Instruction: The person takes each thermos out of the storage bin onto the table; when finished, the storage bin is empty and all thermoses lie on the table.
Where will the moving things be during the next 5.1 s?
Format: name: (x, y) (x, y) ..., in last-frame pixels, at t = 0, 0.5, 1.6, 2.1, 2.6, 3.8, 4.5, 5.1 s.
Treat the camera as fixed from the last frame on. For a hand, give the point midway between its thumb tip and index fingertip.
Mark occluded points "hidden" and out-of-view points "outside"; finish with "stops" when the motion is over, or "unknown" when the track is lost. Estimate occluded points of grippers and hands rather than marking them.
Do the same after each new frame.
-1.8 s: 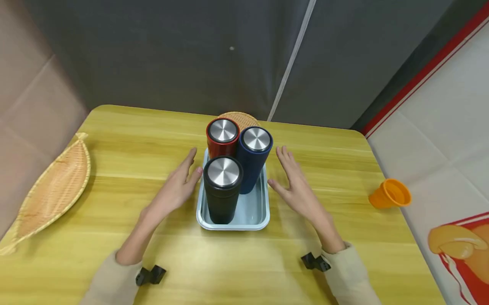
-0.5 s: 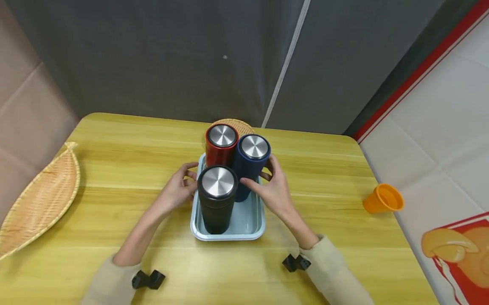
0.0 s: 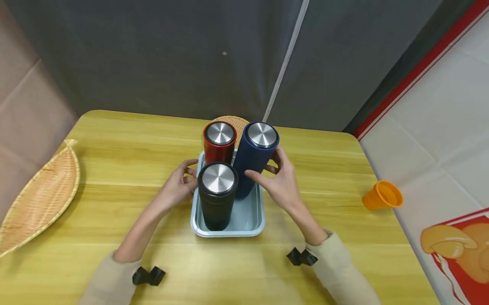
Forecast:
navy blue thermos: (253, 159) (259, 149) (291, 141) (283, 147) stops
right hand: (255, 155) (262, 145) (295, 135) (287, 142) (285, 142) (288, 147) (279, 173) (228, 200)

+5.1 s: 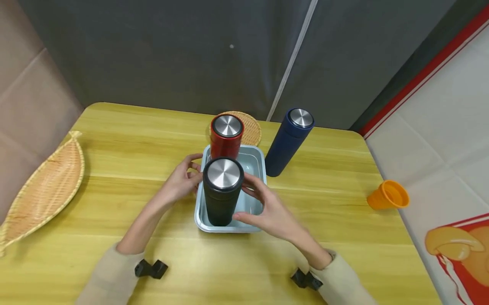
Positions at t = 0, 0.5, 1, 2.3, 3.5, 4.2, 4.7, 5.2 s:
black thermos: (222, 193) (222, 193) (225, 194) (266, 149) (308, 149) (320, 152) (318, 148) (316, 146)
right hand: (234, 196) (223, 196) (227, 196) (269, 153) (312, 149) (323, 153) (321, 147) (319, 145)

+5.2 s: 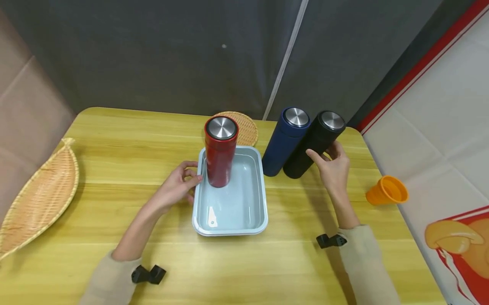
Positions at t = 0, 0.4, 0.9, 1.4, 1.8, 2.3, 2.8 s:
right hand: (316, 144) (315, 143) (319, 148) (324, 163) (292, 168) (243, 155) (226, 145)

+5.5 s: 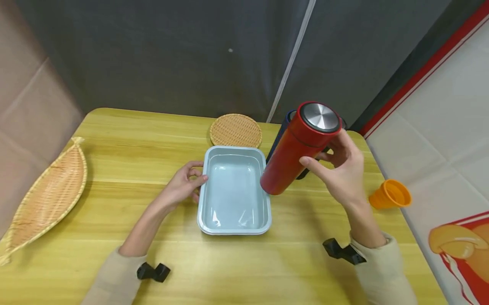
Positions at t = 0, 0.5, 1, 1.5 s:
red thermos: (297, 150) (326, 156) (342, 160) (346, 154)
right hand: (311, 139) (340, 149) (358, 153) (361, 146)

